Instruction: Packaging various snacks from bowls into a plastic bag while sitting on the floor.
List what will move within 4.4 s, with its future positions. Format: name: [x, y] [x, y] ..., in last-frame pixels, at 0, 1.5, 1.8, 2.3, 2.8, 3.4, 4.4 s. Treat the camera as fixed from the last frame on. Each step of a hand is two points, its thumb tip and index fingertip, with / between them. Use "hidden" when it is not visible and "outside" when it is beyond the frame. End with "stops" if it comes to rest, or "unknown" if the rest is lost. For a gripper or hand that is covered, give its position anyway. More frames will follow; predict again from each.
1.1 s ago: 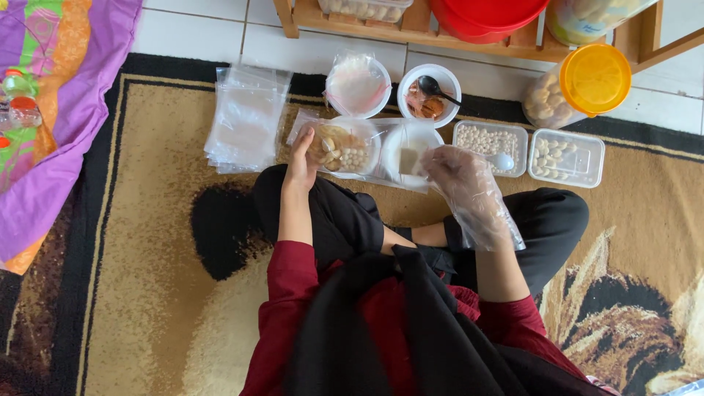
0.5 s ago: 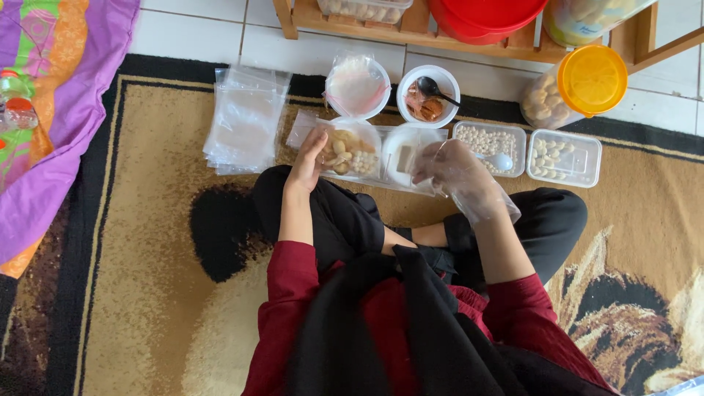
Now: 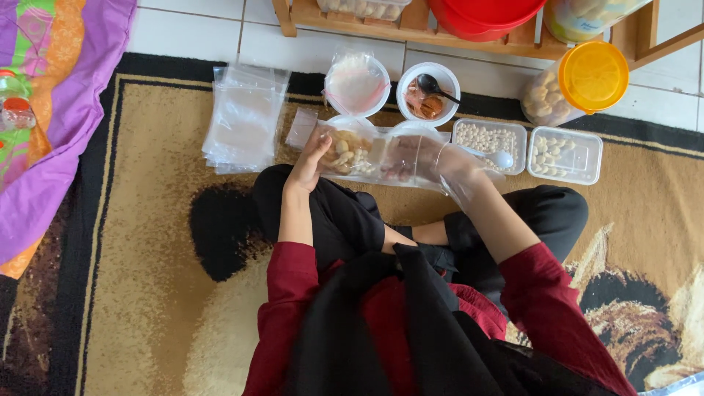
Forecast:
clear plastic bag of snacks: [363, 154] [343, 132] [314, 98] [318, 102] [346, 117] [357, 145] [365, 152]
small sachet of beige seasoning: [377, 152] [350, 130] hidden hidden hidden [356, 135] [364, 144]
small sachet of red chili powder: hidden hidden [352, 143] [355, 137] [435, 111] [443, 144] [433, 168]
left hand: [330, 135]/[334, 126] [309, 114]/[317, 113] [276, 120]/[291, 129] [274, 114]/[293, 121] [301, 118]/[308, 118] [319, 127]/[319, 117] [325, 134]/[332, 125]
right hand: [402, 150]/[397, 150] [449, 89]/[440, 83] [406, 120]/[402, 115] [370, 136]/[376, 137] [459, 114]/[455, 122] [448, 154]/[450, 147] [456, 157]/[447, 163]

